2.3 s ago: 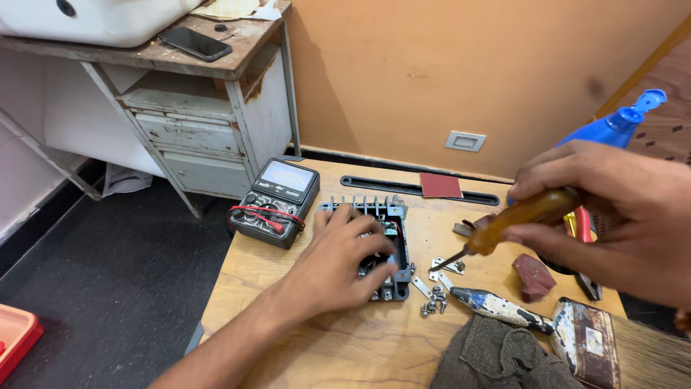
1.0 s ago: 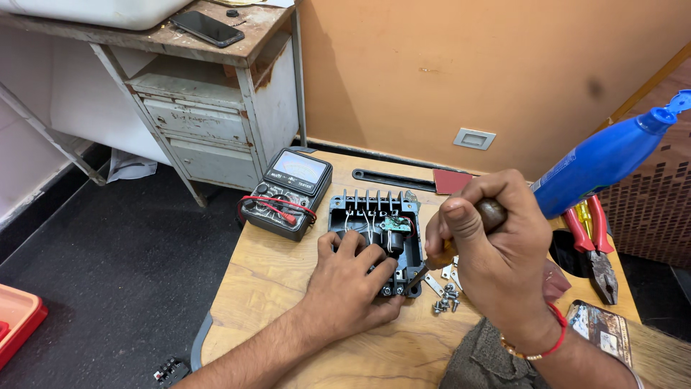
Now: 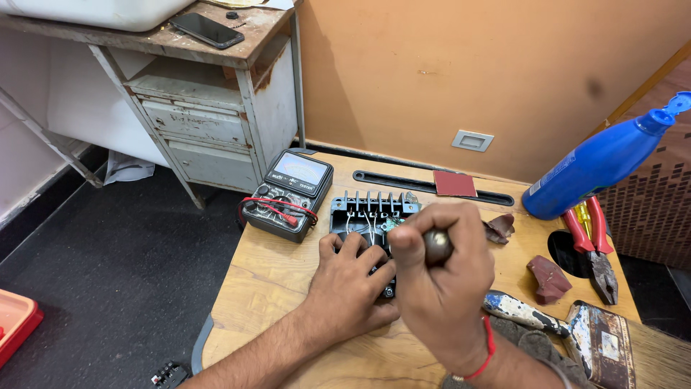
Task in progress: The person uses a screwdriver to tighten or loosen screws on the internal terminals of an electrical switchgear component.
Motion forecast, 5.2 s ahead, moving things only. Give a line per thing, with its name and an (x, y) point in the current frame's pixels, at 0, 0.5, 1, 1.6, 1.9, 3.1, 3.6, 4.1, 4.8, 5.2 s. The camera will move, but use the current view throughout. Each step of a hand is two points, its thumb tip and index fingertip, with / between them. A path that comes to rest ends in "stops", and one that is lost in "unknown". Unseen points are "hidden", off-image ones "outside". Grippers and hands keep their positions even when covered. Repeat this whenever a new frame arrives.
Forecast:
amber-handled screwdriver: (432, 251) (461, 246) (444, 240) (424, 251) (436, 259) (444, 249) (439, 255) (458, 254) (438, 242) (439, 244)
left hand: (393, 306)/(390, 270) (400, 308)/(394, 271) (402, 310)/(393, 273) (401, 309)/(397, 275) (403, 308)/(396, 267) (433, 291)/(431, 278) (430, 295)/(433, 278) (426, 293)/(426, 276) (432, 290)/(423, 274) (429, 285)/(419, 268)
right hand: (395, 231)/(419, 229) (468, 207)/(463, 235) (422, 202)/(426, 225) (404, 261)/(420, 271) (433, 248)/(438, 231) (500, 244)/(461, 247) (475, 242)/(433, 238) (431, 282)/(424, 199) (443, 239)/(453, 205) (449, 237)/(457, 207)

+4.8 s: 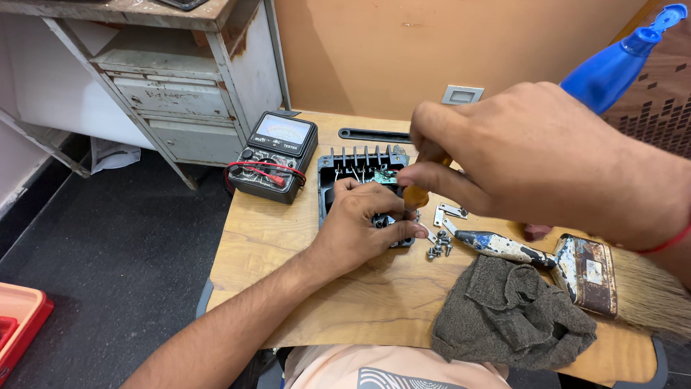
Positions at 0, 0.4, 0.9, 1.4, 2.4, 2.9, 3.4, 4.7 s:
amber-handled screwdriver: (421, 184) (422, 187) (429, 184) (430, 188) (429, 187) (432, 189) (444, 186) (536, 147)
left hand: (420, 236)/(411, 224) (418, 232)/(407, 218) (418, 231)/(416, 224) (419, 238)/(418, 226) (398, 252)/(396, 220) (395, 255)/(400, 224) (397, 249)/(400, 229) (433, 212)/(439, 203)
right hand: (425, 179)/(434, 146) (431, 177)/(438, 149) (448, 169)/(415, 161) (432, 195)/(407, 143) (419, 206)/(415, 153) (426, 209)/(427, 158) (450, 195)/(447, 153) (530, 138)/(546, 101)

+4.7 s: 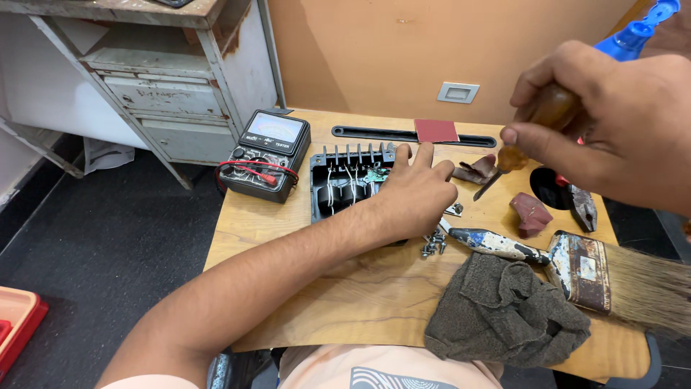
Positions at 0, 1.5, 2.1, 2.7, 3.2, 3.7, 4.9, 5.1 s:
amber-handled screwdriver: (524, 144) (431, 160) (488, 127) (426, 154) (408, 166) (373, 180) (391, 171) (391, 175)
left hand: (426, 210)/(432, 201) (383, 259)/(384, 251) (433, 232)/(426, 233) (372, 251)/(364, 203) (373, 252)/(362, 212) (373, 251)/(359, 213) (391, 221)/(382, 211) (395, 220)/(383, 208)
right hand: (518, 135)/(533, 97) (428, 148)/(452, 111) (488, 100)/(528, 59) (442, 116)/(459, 97) (422, 136)/(430, 121) (375, 99)/(376, 144) (399, 166)/(391, 112) (399, 162)/(400, 141)

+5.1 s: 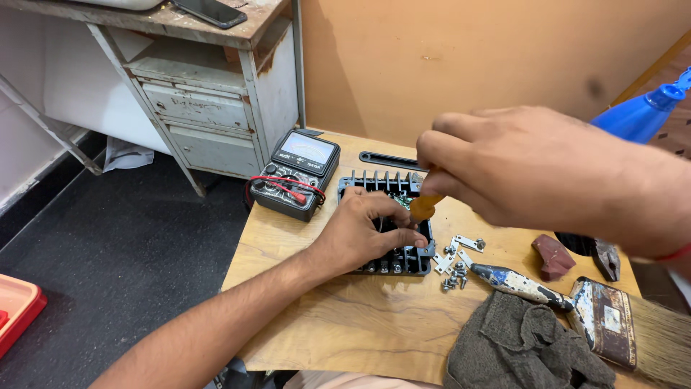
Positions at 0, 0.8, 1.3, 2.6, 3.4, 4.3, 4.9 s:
amber-handled screwdriver: (426, 201) (433, 187) (433, 197) (423, 197) (412, 194) (430, 184) (426, 185)
left hand: (421, 245)/(409, 232) (422, 238)/(422, 226) (420, 238)/(427, 229) (420, 234)/(421, 219) (421, 233)/(424, 219) (417, 232)/(424, 216) (423, 230)/(421, 218)
right hand: (437, 190)/(438, 169) (423, 213)/(414, 147) (435, 211)/(410, 152) (439, 202)/(421, 178) (435, 186)/(409, 179) (447, 171)/(418, 121) (456, 184)/(437, 175)

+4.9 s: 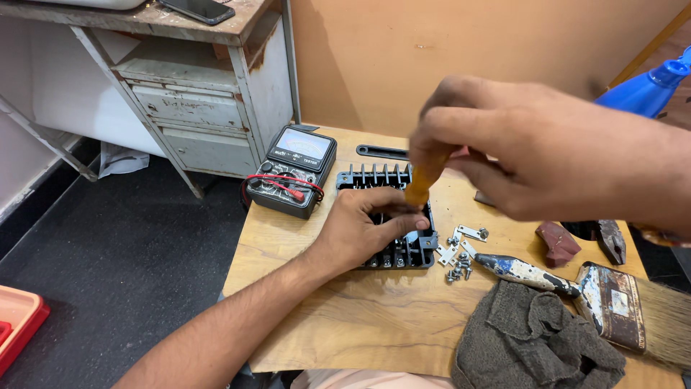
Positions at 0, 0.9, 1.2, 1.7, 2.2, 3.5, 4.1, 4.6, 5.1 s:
amber-handled screwdriver: (422, 179) (437, 202) (439, 212) (522, 179) (591, 181) (439, 206) (433, 219) (428, 224) (433, 203)
left hand: (421, 225)/(419, 213) (401, 272)/(397, 238) (401, 253)/(395, 234) (400, 237)/(392, 232) (467, 240)/(457, 231) (398, 276)/(395, 239) (400, 274)/(397, 238) (398, 275)/(393, 241) (408, 264)/(406, 238)
right hand: (452, 177)/(433, 168) (439, 195)/(442, 169) (448, 221)/(443, 205) (539, 177)/(547, 147) (600, 173)/(609, 139) (436, 163)/(448, 167) (421, 185)/(439, 180) (434, 138)/(440, 180) (428, 161)/(452, 156)

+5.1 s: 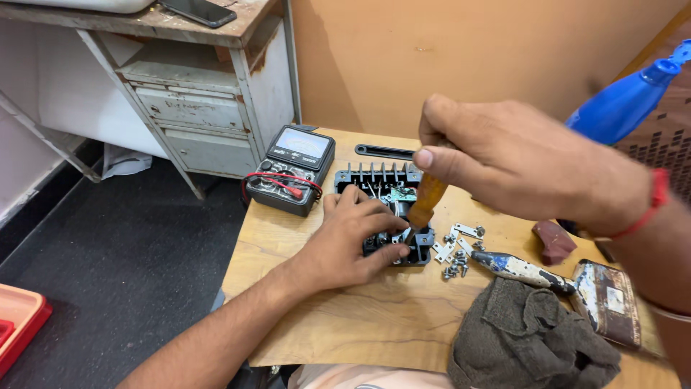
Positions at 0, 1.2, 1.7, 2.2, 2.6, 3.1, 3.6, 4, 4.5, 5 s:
amber-handled screwdriver: (429, 197) (433, 217) (429, 226) (431, 226) (434, 213) (423, 217) (425, 213) (423, 214) (414, 206) (411, 217)
left hand: (405, 258)/(404, 233) (419, 255)/(413, 242) (419, 255)/(424, 247) (420, 252)/(424, 241) (411, 241)/(421, 232) (416, 254)/(421, 245) (415, 252)/(418, 244) (415, 251)/(417, 242) (407, 246)/(413, 240) (410, 260)/(413, 248)
right hand: (424, 156)/(447, 151) (414, 208)/(426, 174) (441, 234)/(439, 234) (438, 230)/(435, 199) (439, 195)/(472, 173) (466, 208)/(448, 213) (415, 218)/(414, 183) (426, 218)/(418, 184) (406, 191)/(403, 178) (405, 170)/(423, 221)

